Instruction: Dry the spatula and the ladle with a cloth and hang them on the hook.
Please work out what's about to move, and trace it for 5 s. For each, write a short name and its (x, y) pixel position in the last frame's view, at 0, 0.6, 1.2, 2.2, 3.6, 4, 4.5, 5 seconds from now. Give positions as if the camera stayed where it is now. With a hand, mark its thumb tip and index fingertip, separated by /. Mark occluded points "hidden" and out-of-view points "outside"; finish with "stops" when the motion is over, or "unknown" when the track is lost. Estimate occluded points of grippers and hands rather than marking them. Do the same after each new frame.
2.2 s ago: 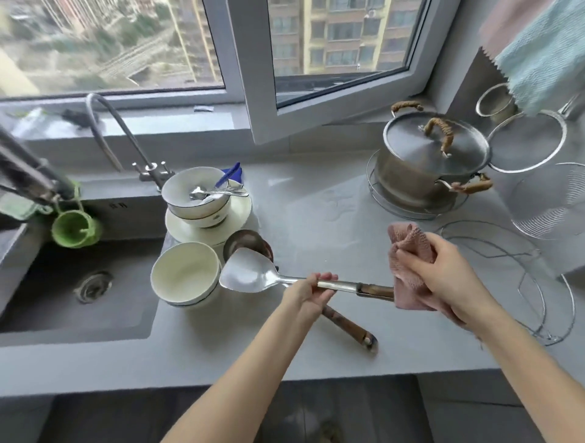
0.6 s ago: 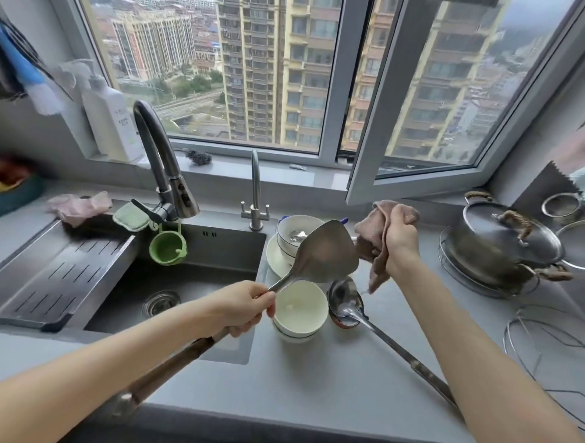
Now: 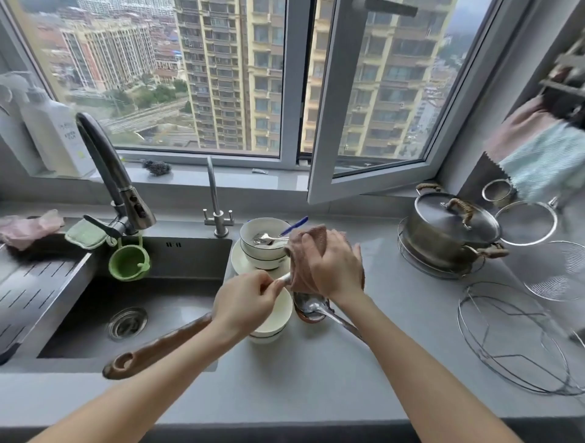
steel spatula with wooden handle: (261, 290) (318, 248) (377, 180) (313, 232) (311, 280) (309, 284) (369, 249) (514, 245)
dusty pink drying cloth: (306, 258) (410, 218) (360, 190) (361, 281) (498, 194) (373, 260) (422, 276) (551, 297)
left hand: (283, 274)/(271, 294) (252, 273)/(241, 272) (320, 249)/(311, 261) (263, 195)/(266, 207) (306, 283)/(313, 299) (338, 272)/(331, 287) (387, 250)/(376, 251) (474, 197)/(456, 208)
right hand: (307, 233)/(308, 241) (402, 183)/(397, 202) (359, 175)/(349, 176) (389, 285)/(371, 249) (500, 178)/(506, 176) (381, 247)/(385, 246) (423, 277)/(407, 252) (548, 297)/(542, 279)

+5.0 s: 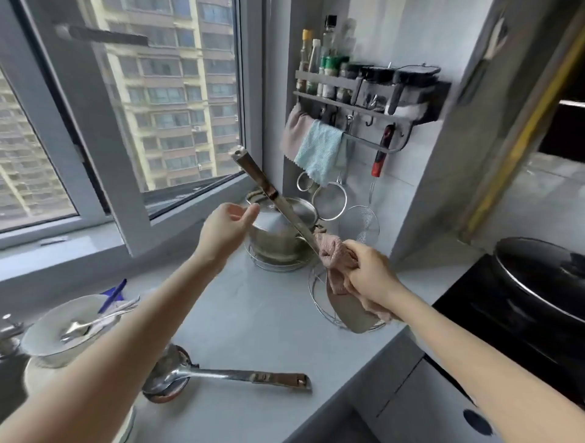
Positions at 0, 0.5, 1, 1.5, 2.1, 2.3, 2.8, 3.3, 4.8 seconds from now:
steel spatula with wooden handle: (305, 234) (379, 213) (379, 206) (371, 209) (373, 198) (375, 191) (373, 191) (378, 190) (348, 231)
dusty pink drying cloth: (340, 265) (402, 249) (427, 215) (433, 205) (430, 204) (427, 203) (424, 202) (425, 204) (270, 307)
left hand: (257, 206)/(252, 219) (332, 184)/(336, 185) (368, 192)/(375, 186) (372, 196)/(381, 194) (376, 182)/(381, 180) (379, 172)/(386, 169) (380, 173)/(388, 171) (380, 176)/(379, 173) (226, 368)/(228, 367)
right hand: (339, 266)/(331, 253) (392, 225)/(379, 227) (419, 187)/(418, 187) (419, 176)/(426, 162) (418, 177)/(431, 158) (416, 176)/(430, 157) (411, 176)/(424, 159) (413, 178)/(419, 166) (249, 293)/(244, 284)

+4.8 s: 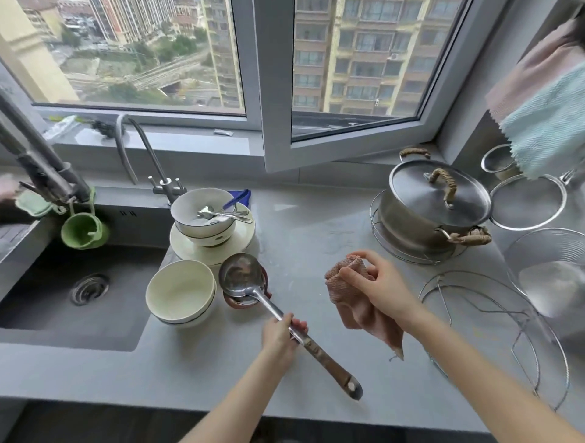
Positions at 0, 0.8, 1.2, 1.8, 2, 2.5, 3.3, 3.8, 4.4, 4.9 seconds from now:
steel ladle with wooden handle: (288, 324) (227, 326) (231, 327) (241, 321) (246, 312) (250, 307) (265, 289) (277, 266) (290, 291) (287, 293)
dusty pink drying cloth: (356, 300) (238, 282) (271, 276) (304, 266) (336, 233) (335, 231) (346, 263) (388, 261) (357, 253) (392, 225)
left hand: (292, 316)/(293, 317) (240, 322)/(243, 329) (248, 315)/(250, 327) (258, 310)/(259, 323) (262, 302)/(264, 313) (271, 294)/(263, 302) (271, 292)/(262, 295) (273, 268)/(256, 278) (289, 290)/(291, 306) (294, 293)/(298, 305)
right hand: (341, 271)/(342, 256) (242, 287)/(236, 280) (278, 271)/(277, 268) (324, 268)/(314, 272) (343, 240)/(332, 239) (345, 221)/(338, 214) (343, 220)/(332, 232) (413, 229)/(405, 238) (350, 261)/(340, 253) (391, 225)/(385, 220)

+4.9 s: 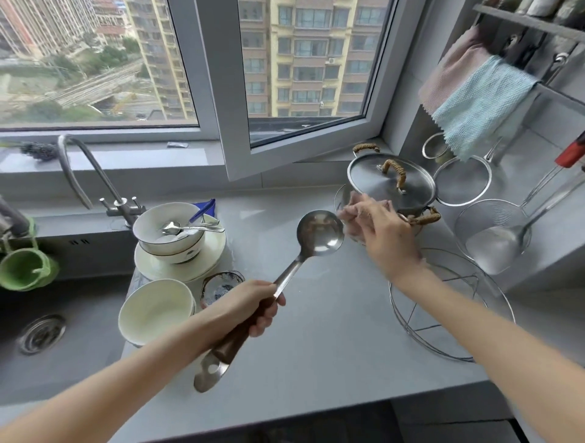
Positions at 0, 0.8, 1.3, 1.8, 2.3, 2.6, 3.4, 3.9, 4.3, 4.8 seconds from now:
steel ladle with wooden handle: (271, 293) (279, 286) (303, 248) (400, 219) (435, 219) (462, 206) (425, 203) (464, 229) (482, 216) (507, 184)
dusty pink drying cloth: (358, 215) (343, 227) (407, 264) (479, 290) (488, 283) (544, 175) (550, 199) outside (580, 208) outside
left hand: (278, 293)/(284, 303) (287, 293)/(288, 295) (304, 250)/(303, 255) (415, 188)/(393, 169) (478, 122)/(469, 132) (490, 114)/(496, 120) (483, 126)/(479, 130) (528, 153)/(521, 159) (544, 156)/(539, 152) (564, 120)/(556, 119)
right hand: (357, 214)/(351, 212) (347, 216)/(347, 222) (393, 243)/(368, 199) (453, 245)/(455, 253) (472, 241)/(467, 244) outside/(570, 143) (538, 194)/(535, 169) (575, 210)/(573, 185) (567, 199)/(571, 180) (581, 173)/outside

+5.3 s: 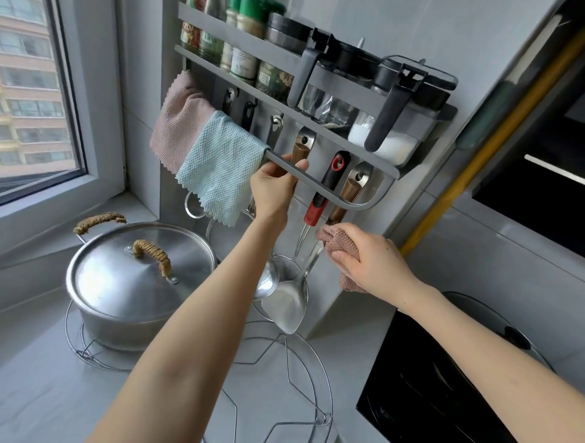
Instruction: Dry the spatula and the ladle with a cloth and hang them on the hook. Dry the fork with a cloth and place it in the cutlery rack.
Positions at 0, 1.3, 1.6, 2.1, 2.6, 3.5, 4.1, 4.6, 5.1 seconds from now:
steel ladle with wooden handle: (282, 217) (256, 272) stops
dusty pink drying cloth: (342, 254) outside outside hidden outside hidden hidden hidden hidden
right hand: (331, 247)/(328, 220) outside unknown

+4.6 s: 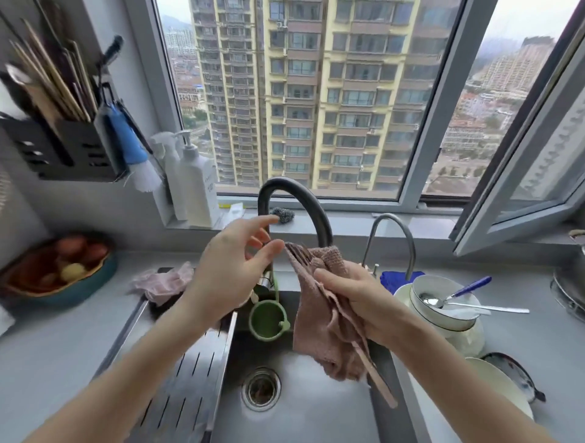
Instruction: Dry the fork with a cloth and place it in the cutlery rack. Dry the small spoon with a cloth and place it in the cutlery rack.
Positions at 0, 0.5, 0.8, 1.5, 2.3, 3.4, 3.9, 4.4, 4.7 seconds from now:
dusty pink drying cloth: (327, 311) (292, 304) (219, 261) (131, 197) (106, 182) (562, 360) outside outside (575, 322)
metal fork: (340, 322) (304, 303) (231, 270) outside (13, 89) hidden hidden hidden hidden
left hand: (283, 238)/(284, 223) (240, 232)/(240, 231) (197, 207)/(196, 211) outside outside (471, 265)/(464, 281) (457, 299)/(461, 304) (458, 296)/(467, 299) (486, 297)/(487, 300)
right hand: (306, 273)/(303, 276) (276, 267)/(265, 267) (208, 242)/(197, 243) (112, 173)/(120, 175) (83, 154)/(97, 159) (581, 305)/(555, 301) outside outside/(584, 316) outside/(576, 284)

